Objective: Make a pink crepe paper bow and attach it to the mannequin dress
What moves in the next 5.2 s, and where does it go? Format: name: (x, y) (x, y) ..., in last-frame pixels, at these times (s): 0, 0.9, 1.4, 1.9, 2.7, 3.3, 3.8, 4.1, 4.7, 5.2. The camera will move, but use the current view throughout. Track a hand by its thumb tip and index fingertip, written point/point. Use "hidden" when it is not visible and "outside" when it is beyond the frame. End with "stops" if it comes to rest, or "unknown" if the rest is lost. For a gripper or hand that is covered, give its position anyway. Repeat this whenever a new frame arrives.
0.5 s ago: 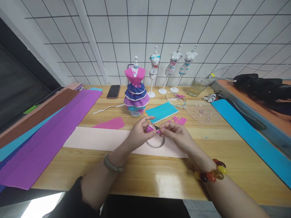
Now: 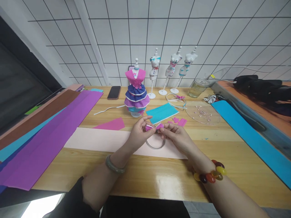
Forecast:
left hand: (157, 129)/(152, 117) (157, 129)/(158, 131) (155, 126)/(156, 129) (155, 126)/(156, 128) (156, 128)/(156, 130) (158, 131)/(158, 130) (157, 129)/(157, 130) (157, 129)/(157, 132) (158, 131)/(157, 125) (161, 134)/(159, 127)
right hand: (161, 129)/(159, 129) (158, 130)/(158, 131) (158, 131)/(158, 133) (158, 130)/(159, 133) (160, 130)/(159, 132) (162, 127)/(160, 131) (162, 128)/(161, 130) (162, 127)/(159, 128) (162, 127)/(161, 121) (161, 127)/(161, 121)

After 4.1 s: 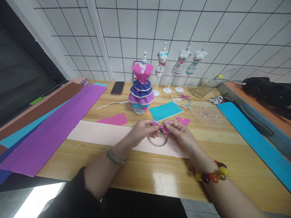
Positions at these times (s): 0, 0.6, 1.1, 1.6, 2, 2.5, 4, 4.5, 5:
left hand: (161, 126)/(160, 129) (162, 129)/(161, 122) (165, 132)/(163, 125) (161, 126)/(160, 126) (162, 128)/(160, 128) (161, 127)/(160, 128) (153, 115)/(151, 114) (133, 95)/(131, 95) (126, 78)/(125, 78)
right hand: (167, 125)/(163, 125) (166, 125)/(165, 119) (166, 125)/(166, 118) (169, 122)/(166, 118) (165, 127)/(163, 121) (168, 123)/(164, 122) (169, 126)/(166, 118) (169, 127)/(166, 119) (167, 129)/(163, 120)

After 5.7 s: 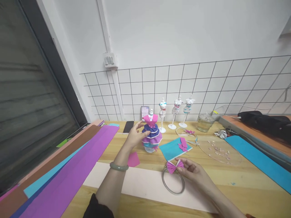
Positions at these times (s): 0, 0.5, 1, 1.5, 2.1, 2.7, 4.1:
pink crepe paper bow: (175, 167) (173, 167) (172, 167) (168, 144) (158, 118) (157, 119) (159, 116)
left hand: (150, 132)/(145, 121) (153, 133)/(148, 120) (153, 122)/(145, 110) (153, 121)/(146, 111) (153, 121)/(147, 111) (155, 122)/(149, 111) (156, 123)/(150, 112)
right hand: (178, 167)/(175, 160) (177, 169)/(174, 161) (174, 169)/(172, 163) (170, 145)/(170, 144) (162, 122)/(163, 121) (159, 121)/(162, 112) (163, 118)/(165, 117)

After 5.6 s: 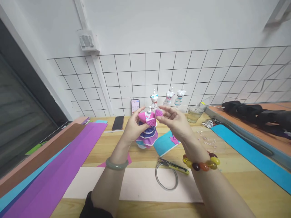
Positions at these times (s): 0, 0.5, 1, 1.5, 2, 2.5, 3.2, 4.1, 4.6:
left hand: (152, 124)/(145, 107) (153, 124)/(146, 107) (153, 124)/(146, 107) (153, 124)/(145, 107) (148, 116)/(145, 105) (152, 120)/(145, 107) stops

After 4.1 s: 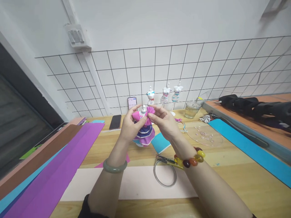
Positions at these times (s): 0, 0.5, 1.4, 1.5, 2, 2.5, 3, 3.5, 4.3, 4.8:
left hand: (147, 117)/(141, 105) (146, 117)/(141, 105) (146, 117)/(140, 105) (145, 117)/(140, 105) (145, 116)/(140, 105) (146, 116)/(141, 105) (144, 117)/(138, 105) (144, 116)/(138, 104) (143, 115)/(142, 108) (142, 114)/(142, 107)

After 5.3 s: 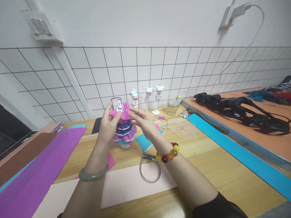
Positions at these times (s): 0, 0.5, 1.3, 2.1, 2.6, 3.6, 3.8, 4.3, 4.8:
left hand: (122, 111)/(114, 102) (126, 115)/(114, 102) (113, 108)/(104, 101) (122, 115)/(114, 103) (119, 113)/(112, 102) (166, 155)/(170, 148) (167, 156)/(170, 149) (167, 155)/(169, 150) (165, 155)/(168, 151)
right hand: (131, 114)/(129, 108) (139, 113)/(136, 109) (192, 135)/(191, 136) (165, 120)/(165, 121) (168, 124)/(168, 127) (199, 125)/(198, 127) (195, 126)/(195, 129) (188, 130)/(187, 131) (179, 131)/(181, 133)

